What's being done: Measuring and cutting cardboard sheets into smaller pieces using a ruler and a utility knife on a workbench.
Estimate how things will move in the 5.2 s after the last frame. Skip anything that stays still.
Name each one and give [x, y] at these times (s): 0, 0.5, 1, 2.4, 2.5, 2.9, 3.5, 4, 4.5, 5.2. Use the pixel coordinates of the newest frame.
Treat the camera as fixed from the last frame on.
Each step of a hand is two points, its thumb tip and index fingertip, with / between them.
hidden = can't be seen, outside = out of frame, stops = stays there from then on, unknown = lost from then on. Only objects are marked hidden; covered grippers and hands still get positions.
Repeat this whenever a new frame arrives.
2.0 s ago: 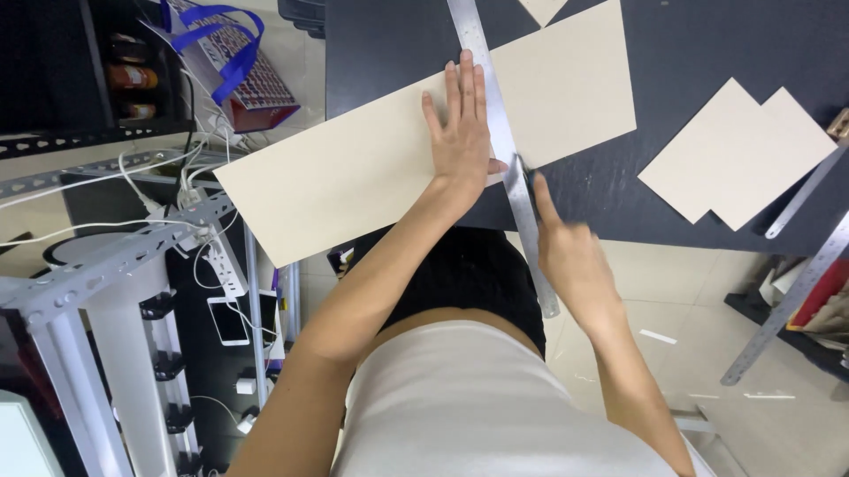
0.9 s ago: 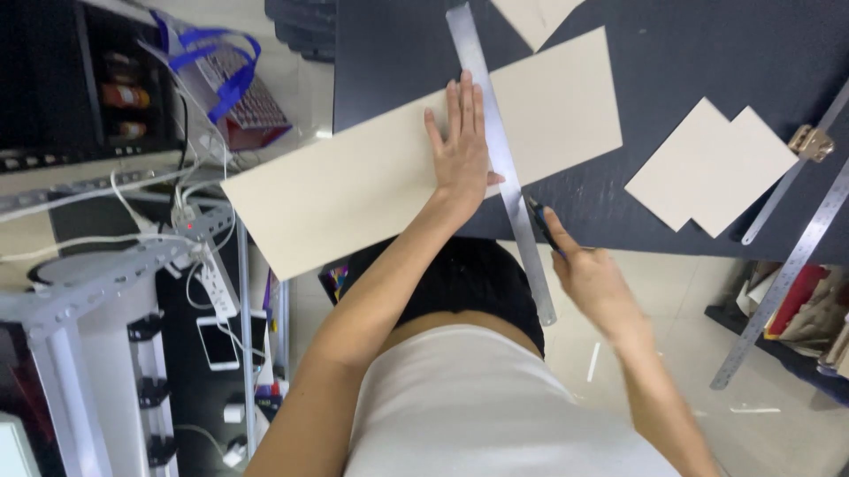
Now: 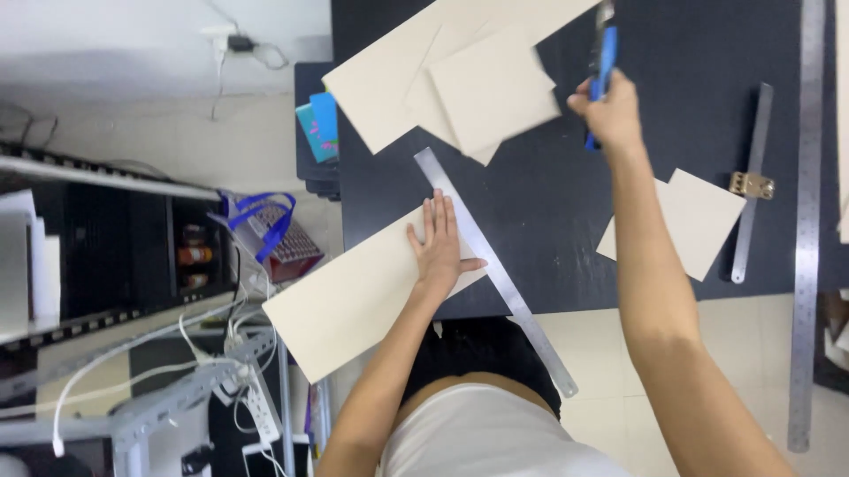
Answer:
blue and black utility knife: [602, 69] [569, 339] [712, 267] [478, 240] [518, 222] [629, 245] [595, 240] [472, 220] [398, 230] [450, 234]
plain steel ruler: [494, 269] [492, 253] [648, 182] [521, 193] stops
steel ruler with brass stop: [752, 183] [752, 183] [752, 183] [359, 205] [319, 223] [324, 247] [335, 239] [337, 229] [335, 225] [334, 240]
beige cardboard strip: [371, 289] [362, 288] [413, 240] [435, 237] stops
beige cardboard rectangle: [702, 223] [702, 223] [702, 223] [702, 223] [702, 223] [636, 219] [658, 283] stops
left hand: [485, 268]/[444, 198] [324, 299]/[250, 312] [358, 235]/[322, 222] [320, 216]/[323, 201] [285, 223]/[289, 215] [313, 234]/[302, 217] [323, 229]/[320, 212] [338, 227]/[335, 208] [341, 224]/[331, 216] [336, 243]/[319, 197]
right hand: [572, 100]/[583, 89] [542, 352]/[552, 355] [685, 276]/[694, 281] [462, 262]/[471, 257] [506, 224]/[516, 227] [622, 248]/[628, 260] [576, 240]/[594, 235] [462, 232]/[489, 208] [406, 265]/[401, 229] [446, 240]/[469, 217]

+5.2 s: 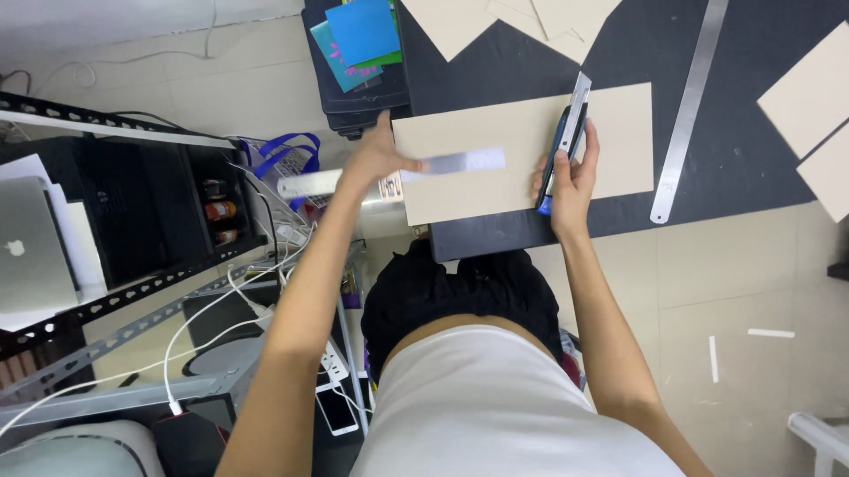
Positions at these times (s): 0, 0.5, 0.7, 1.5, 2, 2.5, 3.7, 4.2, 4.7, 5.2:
blue and black utility knife: [565, 143] [528, 208] [517, 210] [585, 206] [582, 37] [571, 110] [515, 153] [522, 169] [560, 127] [522, 217]
steel ruler with brass stop: [391, 172] [396, 202] [397, 203] [404, 241] [332, 205] [391, 161] [388, 155] [387, 154] [401, 215] [401, 216]
beige cardboard strip: [524, 154] [524, 154] [524, 154] [521, 148] [569, 132] [532, 151] stops
left hand: [424, 169]/[393, 117] [432, 197]/[402, 158] [436, 200]/[403, 162] [441, 234]/[414, 198] [346, 192]/[325, 166] [412, 154]/[388, 115] [418, 145]/[408, 135] [418, 142]/[408, 132] [433, 208]/[394, 155] [434, 208]/[401, 170]
right hand: [561, 151]/[589, 120] [525, 237]/[537, 200] [520, 250]/[523, 212] [570, 182]/[583, 192] [585, 85]/[589, 63] [537, 131]/[556, 114] [522, 187]/[520, 146] [527, 196]/[525, 157] [534, 158]/[580, 107] [524, 260]/[525, 223]

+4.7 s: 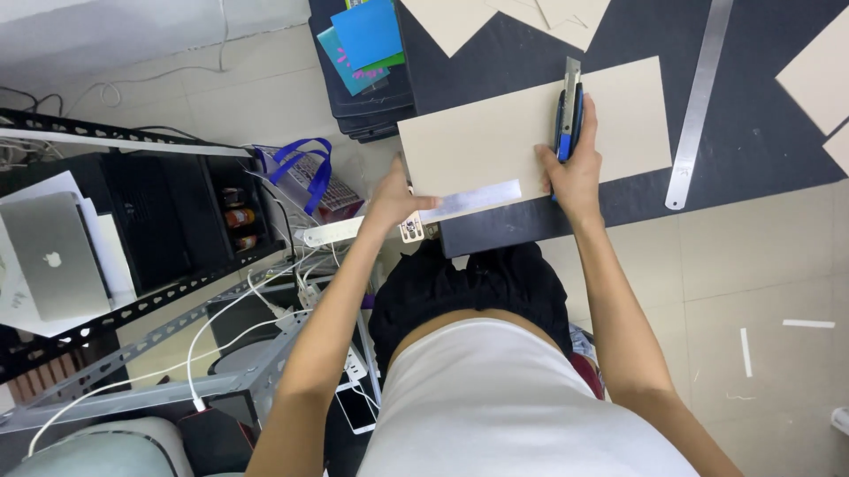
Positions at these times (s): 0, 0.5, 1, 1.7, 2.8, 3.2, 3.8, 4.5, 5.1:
blue and black utility knife: [568, 117] [532, 210] [718, 147] [794, 84] [676, 269] [656, 189] [645, 189] stops
plain steel ruler: [702, 82] [702, 82] [719, 63] outside [808, 109] [767, 133] [739, 126] [765, 107] [780, 97]
steel ruler with brass stop: [411, 213] [410, 213] [407, 217] [431, 227] [464, 21] stops
beige cardboard strip: [536, 139] [536, 139] [536, 139] [536, 139] [576, 125] [576, 136] stops
left hand: [443, 204]/[402, 154] [444, 205]/[410, 168] [445, 203]/[421, 170] [482, 206]/[447, 178] [613, 164]/[608, 98] [613, 179]/[602, 101] [604, 182]/[598, 94] stops
right hand: [543, 149]/[586, 95] [537, 253]/[536, 215] [666, 178]/[701, 177] [745, 136]/[776, 121] [633, 281]/[650, 272] [660, 223]/[666, 183] [645, 229]/[654, 188] [657, 232]/[656, 190] [658, 236]/[655, 189]

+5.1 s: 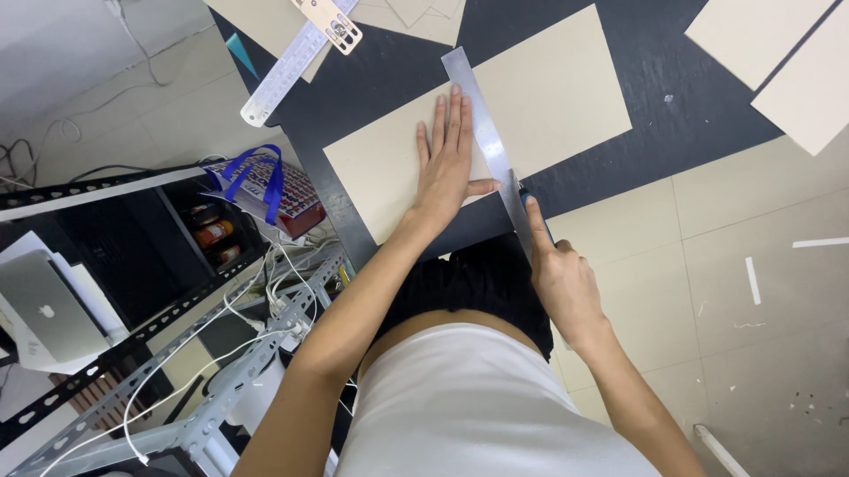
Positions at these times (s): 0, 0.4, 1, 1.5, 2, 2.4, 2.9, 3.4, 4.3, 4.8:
blue and black utility knife: [525, 199] [523, 199] [479, 98] [531, 216] [468, 104] [528, 209] [535, 178] [471, 230] [471, 223] [474, 220]
plain steel ruler: [508, 188] [508, 189] [507, 194] [505, 190] [505, 190] [503, 189] [457, 204] [447, 207] [457, 198] [456, 196]
beige cardboard strip: [480, 129] [480, 129] [480, 129] [480, 129] [480, 129] [480, 129] [423, 159] stops
left hand: [500, 191]/[465, 101] [500, 190]/[462, 101] [493, 191]/[466, 101] [496, 188]/[463, 98] [495, 186]/[466, 98] [498, 186]/[462, 99] [443, 200]/[398, 128] [443, 209]/[395, 126] [455, 204]/[409, 115] [454, 204]/[408, 114]
right hand: [544, 249]/[532, 203] [540, 248]/[531, 203] [497, 139]/[484, 95] [550, 239]/[535, 200] [484, 137]/[476, 95] [543, 231]/[531, 194] [536, 207]/[538, 167] [479, 265]/[476, 226] [488, 269]/[479, 227] [491, 271]/[481, 228]

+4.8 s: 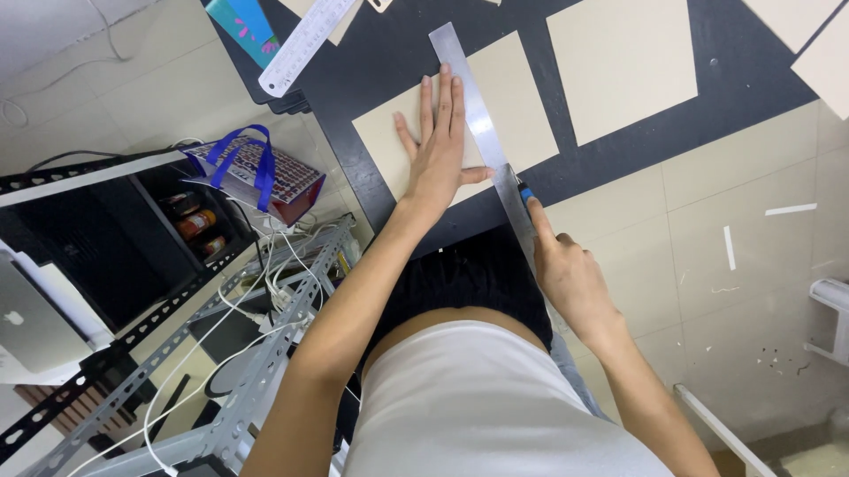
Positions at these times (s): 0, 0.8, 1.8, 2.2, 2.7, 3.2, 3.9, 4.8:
blue and black utility knife: [525, 195] [481, 90] [469, 102] [539, 243] [584, 97] [768, 150] [809, 195] outside
plain steel ruler: [500, 170] [503, 180] [505, 184] [505, 184] [498, 177] [523, 205] [738, 81] outside
beige cardboard strip: [455, 127] [455, 127] [455, 127] [421, 146] [423, 151] [423, 151] [537, 108] [551, 100]
beige cardboard square: [624, 64] [624, 64] [624, 64] [624, 64] [624, 64] [624, 64] [624, 64] [582, 48]
narrow cardboard offcut: hidden hidden hidden [522, 118] [520, 108] outside stops
left hand: [493, 179]/[454, 80] [484, 163]/[453, 79] [480, 177]/[456, 85] [483, 177]/[456, 88] [491, 195]/[463, 97] [499, 187]/[462, 96] [573, 52]/[572, 27] [540, 73]/[520, 58]
right hand: [545, 247]/[534, 202] [494, 126]/[489, 77] [492, 138]/[480, 88] [556, 269]/[546, 224] [533, 141]/[566, 125] [700, 157]/[707, 165] [732, 184]/[756, 188] outside

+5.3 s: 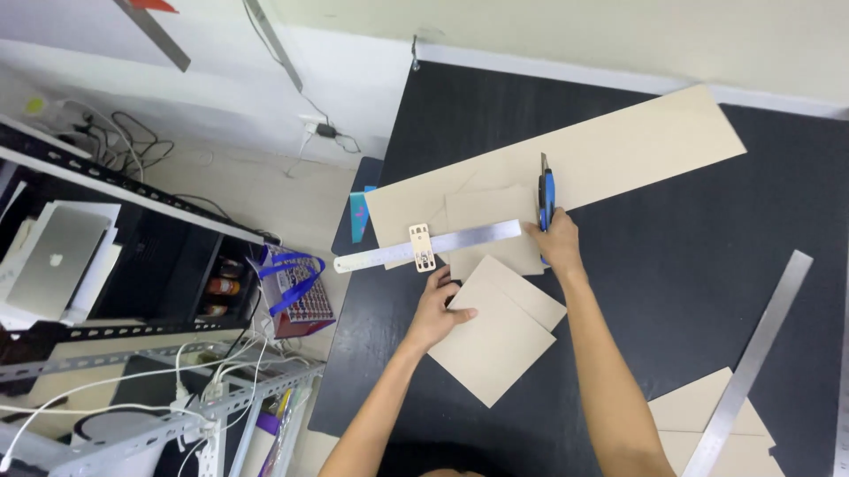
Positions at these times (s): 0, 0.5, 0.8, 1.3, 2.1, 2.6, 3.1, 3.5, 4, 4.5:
blue and black utility knife: [545, 201] [684, 298] [704, 394] [661, 399] [645, 411] stops
beige cardboard strip: [491, 342] [524, 332] [562, 335] hidden hidden hidden hidden hidden hidden hidden
beige cardboard square: [515, 302] [552, 309] [592, 306] hidden hidden hidden hidden hidden hidden hidden
stack of cardboard squares: [494, 225] [602, 257] [614, 326] [525, 379] [521, 378] [529, 380] [527, 370] [526, 416] [497, 442] [498, 440]
left hand: [477, 313]/[463, 298] [501, 310]/[491, 303] [532, 306]/[533, 291] [479, 355]/[477, 338] [491, 379]/[478, 318] [495, 372]/[482, 317] [496, 374]/[492, 334] [508, 384]/[508, 352] [492, 403]/[496, 381] [492, 406]/[498, 358]
right hand: [525, 226]/[547, 223] [632, 294]/[669, 286] [637, 371]/[679, 372] [623, 411]/[657, 409] [529, 390]/[567, 357] [536, 383]/[557, 361] [530, 377]/[554, 360] [520, 423]/[527, 422] [511, 453]/[507, 423] [511, 449]/[514, 422]

